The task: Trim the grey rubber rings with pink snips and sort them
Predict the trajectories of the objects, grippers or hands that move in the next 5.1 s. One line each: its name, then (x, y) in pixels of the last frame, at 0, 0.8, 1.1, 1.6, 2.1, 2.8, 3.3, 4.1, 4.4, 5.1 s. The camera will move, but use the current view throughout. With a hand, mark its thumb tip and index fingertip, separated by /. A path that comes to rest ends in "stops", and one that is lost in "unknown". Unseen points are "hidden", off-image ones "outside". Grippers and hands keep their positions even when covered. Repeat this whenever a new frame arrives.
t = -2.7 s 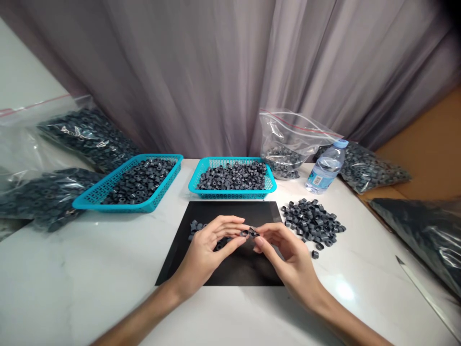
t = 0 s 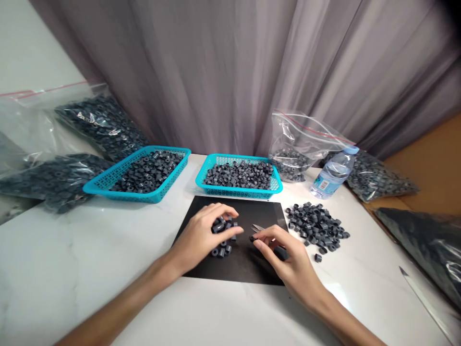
pink thread snips: (269, 238) (275, 243) (268, 235) (268, 235) (268, 235) (268, 235) (268, 235) (268, 235) (266, 232) (262, 227)
grey rubber ring: (252, 238) (254, 230) (276, 199) (304, 118) hidden hidden hidden hidden hidden hidden
grey rubber ring: hidden hidden hidden hidden hidden (228, 214) (236, 220) hidden hidden hidden
left hand: (240, 229)/(237, 220) (225, 211)/(225, 216) (226, 212)/(224, 216) (222, 216)/(225, 220) (222, 215)/(225, 219) (229, 218)/(227, 208) (232, 220)/(228, 210) (219, 211)/(223, 208) (222, 215)/(223, 210) (227, 217)/(231, 217)
right hand: (260, 242)/(255, 241) (261, 235)/(257, 236) (284, 202)/(279, 202) (308, 117)/(305, 118) (301, 127)/(299, 127) (273, 209)/(266, 206) (252, 240)/(241, 227) (245, 239)/(231, 224) (246, 237)/(235, 228) (254, 225)/(253, 227)

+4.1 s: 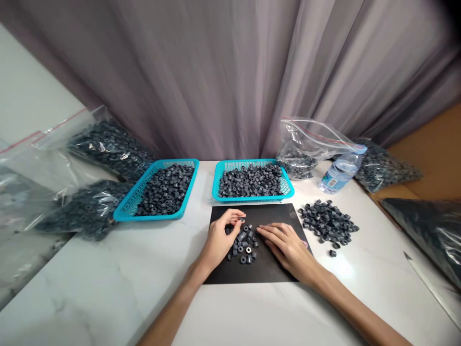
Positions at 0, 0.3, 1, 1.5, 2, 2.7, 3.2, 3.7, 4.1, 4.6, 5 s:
pink thread snips: (298, 240) (295, 238) (287, 234) (286, 234) (288, 231) hidden hidden hidden hidden hidden hidden
left hand: (243, 221)/(245, 217) (245, 223)/(245, 218) (249, 224)/(252, 223) (252, 224)/(255, 221) (268, 235)/(270, 229) (271, 240)/(272, 232) (265, 236)/(270, 233) (224, 205)/(217, 220) (219, 242)/(212, 235) (238, 220)/(236, 226) (238, 214)/(250, 219)
right hand: (270, 242)/(255, 230) (270, 240)/(258, 234) (277, 229)/(275, 231) (280, 227)/(277, 222) (280, 238)/(277, 229) (280, 242)/(275, 234) (278, 243)/(268, 233) (255, 229)/(244, 227) (253, 229)/(245, 233) (250, 228)/(251, 232) (256, 219)/(258, 221)

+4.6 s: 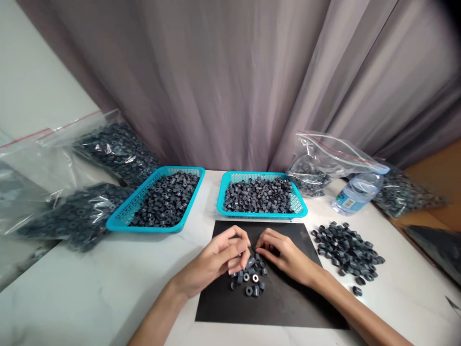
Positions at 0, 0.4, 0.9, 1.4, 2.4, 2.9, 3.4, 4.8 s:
pink thread snips: hidden hidden hidden hidden hidden (286, 254) (292, 256) (308, 266)
grey rubber ring: hidden (266, 240) (262, 244) (260, 247) hidden hidden hidden hidden
left hand: (249, 240)/(246, 247) (248, 232)/(261, 239) (260, 245)/(263, 240) (264, 250)/(265, 246) (347, 132)/(341, 139) (321, 153)/(316, 147) (339, 132)/(332, 132) (260, 247)/(250, 237)
right hand: (259, 249)/(259, 254) (268, 239)/(270, 242) (265, 241)/(265, 252) (264, 241)/(261, 253) unknown

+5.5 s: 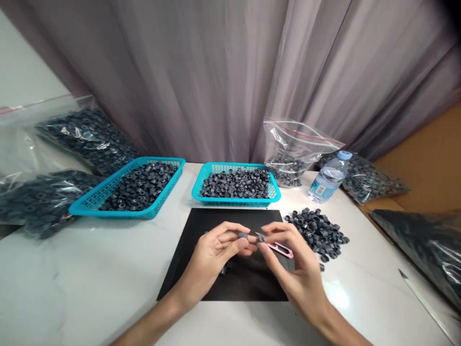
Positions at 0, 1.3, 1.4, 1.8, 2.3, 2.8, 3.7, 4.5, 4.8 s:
grey rubber ring: (243, 236) (256, 248) (256, 249) (248, 241) (250, 244) hidden hidden hidden hidden
grey rubber ring: (261, 239) (268, 248) (269, 250) (265, 246) (261, 240) (251, 247) hidden hidden hidden
left hand: (249, 238)/(248, 233) (253, 247)/(255, 248) (253, 249)/(253, 249) (247, 238)/(252, 241) (243, 241)/(254, 240) (240, 245)/(248, 241) (216, 230)/(218, 232) (227, 248)/(224, 246) (226, 247)/(226, 246)
right hand: (266, 246)/(265, 249) (263, 257)/(256, 242) (262, 257)/(256, 247) (274, 242)/(271, 241) (268, 242)/(263, 239) (262, 254)/(254, 253) (287, 137)/(288, 139) (238, 256)/(235, 250) (241, 254)/(234, 252)

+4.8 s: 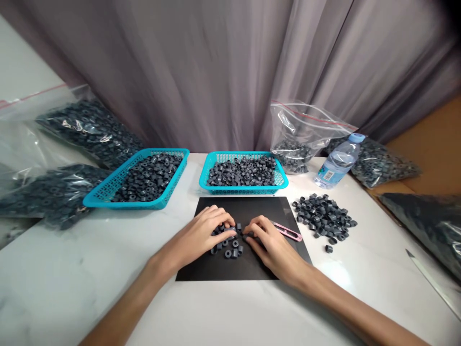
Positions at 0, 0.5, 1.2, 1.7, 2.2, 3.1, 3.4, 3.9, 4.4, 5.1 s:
grey rubber ring: (245, 235) (258, 224) (260, 224) (267, 212) (301, 116) hidden hidden hidden hidden hidden
grey rubber ring: hidden hidden hidden hidden (239, 218) (232, 208) (224, 200) (225, 203) (224, 201) (228, 205)
left hand: (236, 232)/(236, 231) (236, 221)/(237, 219) (237, 222)/(241, 219) (237, 221)/(238, 217) (236, 217)/(243, 214) (231, 207)/(233, 204) (225, 203)/(226, 198) (227, 204)/(227, 200) (224, 203)/(226, 200) (228, 205)/(230, 203)
right hand: (251, 238)/(243, 236) (259, 225)/(257, 227) (263, 222)/(262, 227) (273, 212)/(267, 206) (305, 117)/(302, 120) (300, 132)/(289, 130) (249, 234)/(246, 231) (250, 234)/(249, 238) (225, 266)/(220, 274) (267, 255)/(263, 257)

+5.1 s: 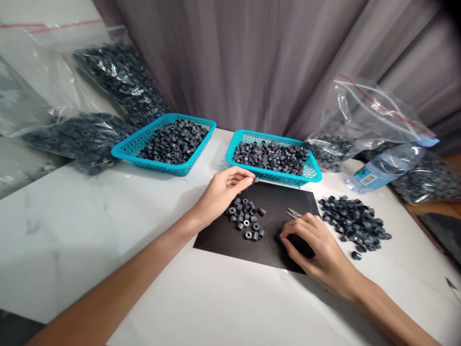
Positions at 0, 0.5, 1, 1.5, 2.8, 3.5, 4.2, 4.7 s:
grey rubber ring: (255, 180) (261, 182) (259, 179) (256, 179) (284, 202) (290, 210) (283, 217) (276, 221)
grey rubber ring: hidden hidden hidden hidden hidden (302, 214) (303, 219) (296, 221)
left hand: (256, 180)/(257, 179) (261, 181)/(259, 181) (259, 179)/(258, 178) (257, 178)/(256, 178) (277, 203)/(281, 201) (290, 214)/(292, 208) (286, 221)/(289, 218) (281, 227)/(285, 223)
right hand: (287, 240)/(282, 241) (290, 237)/(287, 236) (259, 215)/(257, 220) (266, 209)/(262, 211) (318, 183)/(318, 164) (305, 222)/(303, 213) (305, 229)/(303, 220) (298, 229)/(297, 221)

